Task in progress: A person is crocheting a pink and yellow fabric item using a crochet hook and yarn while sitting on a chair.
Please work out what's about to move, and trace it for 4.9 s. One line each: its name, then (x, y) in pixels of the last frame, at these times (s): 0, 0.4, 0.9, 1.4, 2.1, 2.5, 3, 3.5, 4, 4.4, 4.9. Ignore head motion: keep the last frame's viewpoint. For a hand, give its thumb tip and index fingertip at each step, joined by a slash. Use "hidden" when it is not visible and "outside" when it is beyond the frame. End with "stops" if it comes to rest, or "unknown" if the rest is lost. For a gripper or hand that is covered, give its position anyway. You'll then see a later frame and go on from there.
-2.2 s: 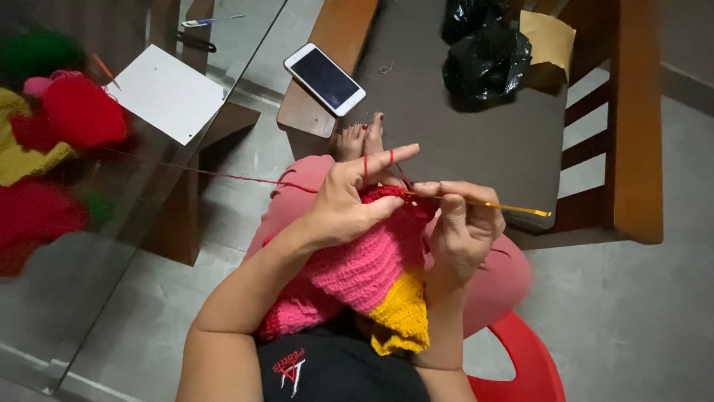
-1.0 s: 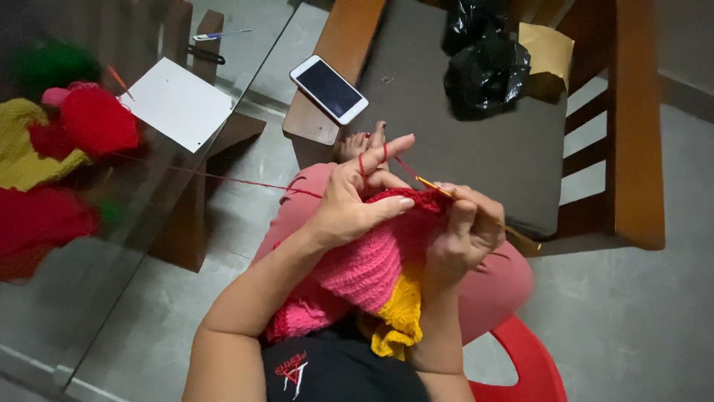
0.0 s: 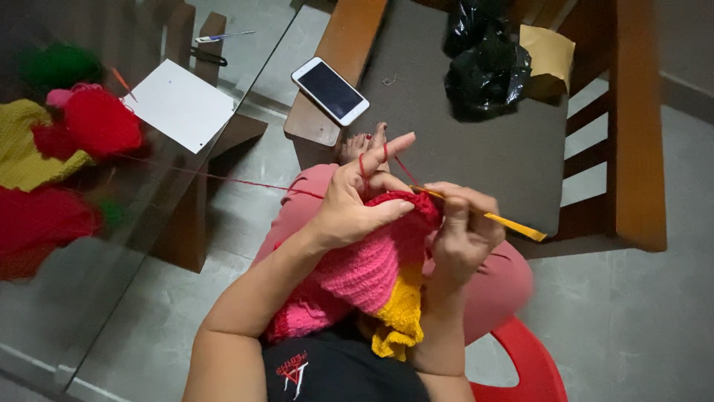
gold crochet hook: (477, 211) (460, 193) (485, 202) (449, 220) (469, 224) (482, 216) (442, 207) (433, 202) (484, 223) (456, 213) (452, 207)
left hand: (409, 205)/(411, 136) (421, 214)/(423, 146) (415, 212)/(421, 154) (406, 195)/(413, 144) (420, 215)/(418, 146) (411, 199)/(416, 152) (411, 193)/(401, 130) (417, 211)/(407, 132) (407, 194)/(413, 144) (426, 214)/(413, 137) (427, 223)/(411, 139)
right hand: (453, 197)/(446, 198) (465, 199)/(456, 186) (480, 197)/(461, 195) (428, 198)/(424, 195) (453, 219)/(443, 209) (478, 212)/(461, 206) (429, 201)/(424, 189) (439, 213)/(430, 203) (497, 229)/(471, 217) (455, 212)/(442, 206) (467, 214)/(445, 205)

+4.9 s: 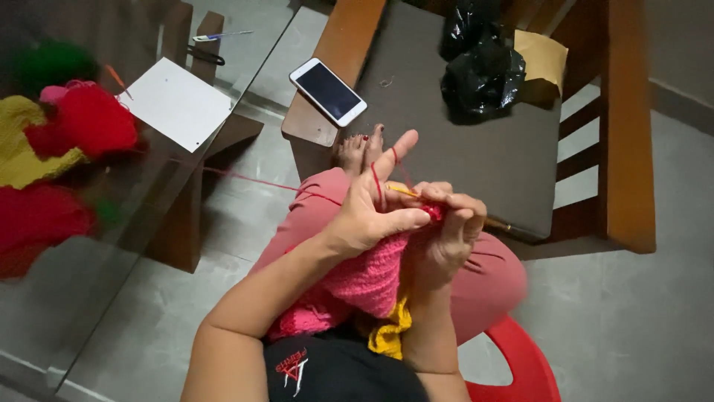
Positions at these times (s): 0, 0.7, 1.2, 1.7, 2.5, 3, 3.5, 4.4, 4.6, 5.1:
gold crochet hook: (451, 208) (482, 223) (490, 222) (435, 214) (482, 219) (483, 220) (480, 220) (460, 217) (447, 213) (447, 215)
left hand: (426, 223)/(410, 140) (417, 221)/(423, 157) (421, 219)/(416, 137) (421, 219)/(406, 138) (415, 208)/(412, 141) (417, 209)/(408, 136) (414, 233)/(425, 155) (427, 210)/(407, 128) (430, 217)/(406, 130) (431, 221)/(397, 126)
right hand: (466, 215)/(444, 206) (503, 227)/(478, 216) (512, 226)/(488, 218) (424, 209)/(434, 205) (504, 222)/(482, 211) (503, 226)/(484, 215) (509, 219)/(486, 212) (460, 220)/(451, 210) (442, 207)/(439, 200) (438, 215)/(443, 201)

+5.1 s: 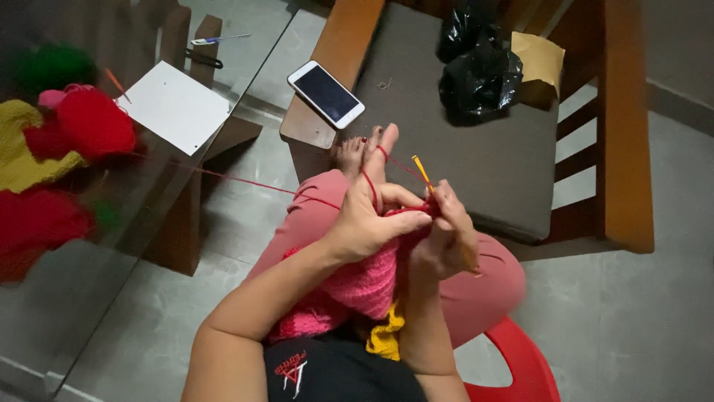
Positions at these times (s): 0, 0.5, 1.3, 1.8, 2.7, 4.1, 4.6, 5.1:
gold crochet hook: (445, 214) (479, 219) (447, 210) (452, 213) (383, 236) (350, 274) (374, 253) (558, 284)
pink and yellow crocheted fabric: (358, 284) (362, 285) (357, 285) (350, 296) (320, 313) (299, 291) (304, 287) (409, 291)
left hand: (430, 221)/(395, 127) (419, 235)/(399, 134) (421, 218)/(405, 139) (404, 211)/(413, 204) (327, 246)/(331, 243) (184, 259)/(197, 262) (119, 278)/(128, 289) (13, 288)/(32, 285)
right hand: (436, 215)/(441, 201) (500, 227)/(482, 212) (458, 213)/(445, 204) (422, 216)/(414, 207) (357, 244)/(355, 233) (322, 280)/(322, 285) (351, 252)/(349, 259) (537, 247)/(553, 246)

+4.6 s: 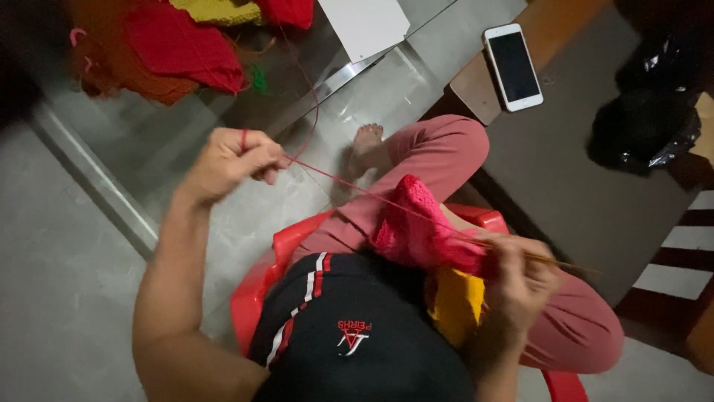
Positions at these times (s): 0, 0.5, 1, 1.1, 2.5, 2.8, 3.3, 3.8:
gold crochet hook: (528, 256) (683, 374) hidden hidden (696, 328) (683, 270) (599, 180) (566, 183)
pink and yellow crocheted fabric: (433, 248) (500, 295) (493, 346) (492, 353) (526, 296) (526, 244) (514, 154) (515, 142)
left hand: (280, 154)/(282, 168) (194, 116)/(205, 120) (319, 85)/(350, 63) (360, 79)/(391, 60) (516, 122)/(508, 120) (504, 127)/(491, 129) (500, 128)/(489, 129) (495, 126)/(491, 130)
right hand: (502, 242)/(494, 247) (684, 333)/(697, 339) unknown

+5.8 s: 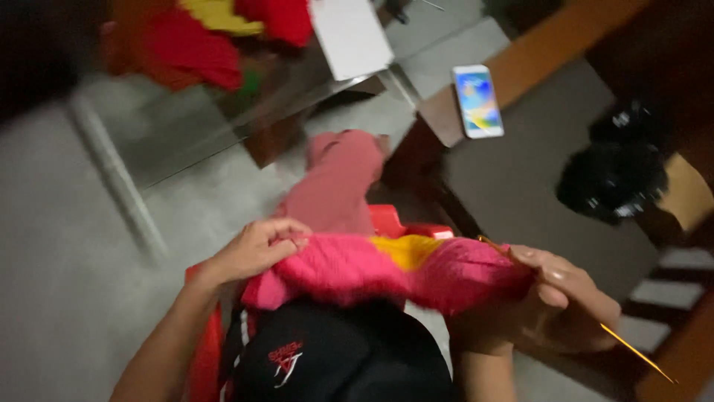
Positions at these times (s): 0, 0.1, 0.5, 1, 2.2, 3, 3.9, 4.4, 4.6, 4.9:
gold crochet hook: (580, 309) (554, 284) (541, 286) (538, 287) (484, 198) (438, 228) (457, 204) (457, 192) (443, 177) (445, 179)
pink and yellow crocheted fabric: (390, 268) (382, 253) (374, 259) (383, 260) (393, 250) (379, 257) (362, 244) (370, 249) (364, 239) (361, 243)
left hand: (301, 246)/(307, 241) (293, 238)/(300, 218) outside/(412, 288) (400, 323)/(435, 238) (392, 204)/(403, 206) (387, 217)/(369, 214) (404, 231)/(386, 159) (413, 246)/(395, 147) (399, 212)/(375, 127) (400, 217)/(381, 135)
right hand: (514, 274)/(518, 265) (531, 280)/(530, 257) (547, 234)/(504, 227) (520, 281)/(499, 251) (477, 186)/(465, 189) (414, 230)/(408, 228) (458, 201)/(447, 191) (469, 188)/(455, 182) (447, 172)/(434, 166) (456, 173)/(438, 174)

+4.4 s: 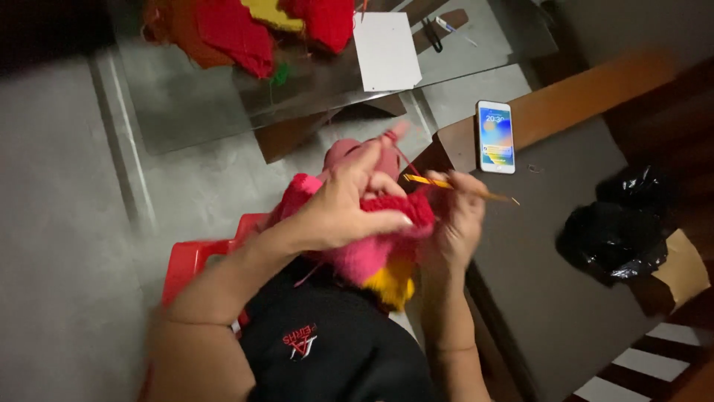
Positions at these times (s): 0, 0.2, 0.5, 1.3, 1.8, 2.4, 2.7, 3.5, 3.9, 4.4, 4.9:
gold crochet hook: (461, 190) (447, 175) (450, 177) (437, 229) (455, 224) (448, 221) (428, 212) (456, 213) (469, 204) (454, 215) (428, 223)
pink and yellow crocheted fabric: (366, 237) (360, 228) (357, 232) (356, 236) (357, 235) (358, 233) (349, 230) (356, 235) (361, 233) (359, 232) (350, 230)
left hand: (413, 234)/(405, 132) (401, 202)/(385, 112) (401, 207)/(391, 121) (388, 197)/(388, 128) (403, 214)/(404, 138) (407, 208)/(404, 146) (405, 207)/(399, 144) (400, 212)/(411, 154) (409, 228)/(398, 134) (409, 217)/(379, 124) (407, 215)/(388, 140)
right hand: (473, 187)/(459, 180) (452, 170)/(439, 163) (461, 171)/(443, 170) (407, 219)/(402, 204) (450, 228)/(433, 212) (429, 214)/(425, 204) (408, 211)/(414, 197) (457, 215)/(442, 206) (472, 204)/(456, 198) (445, 221)/(433, 204) (407, 224)/(413, 207)

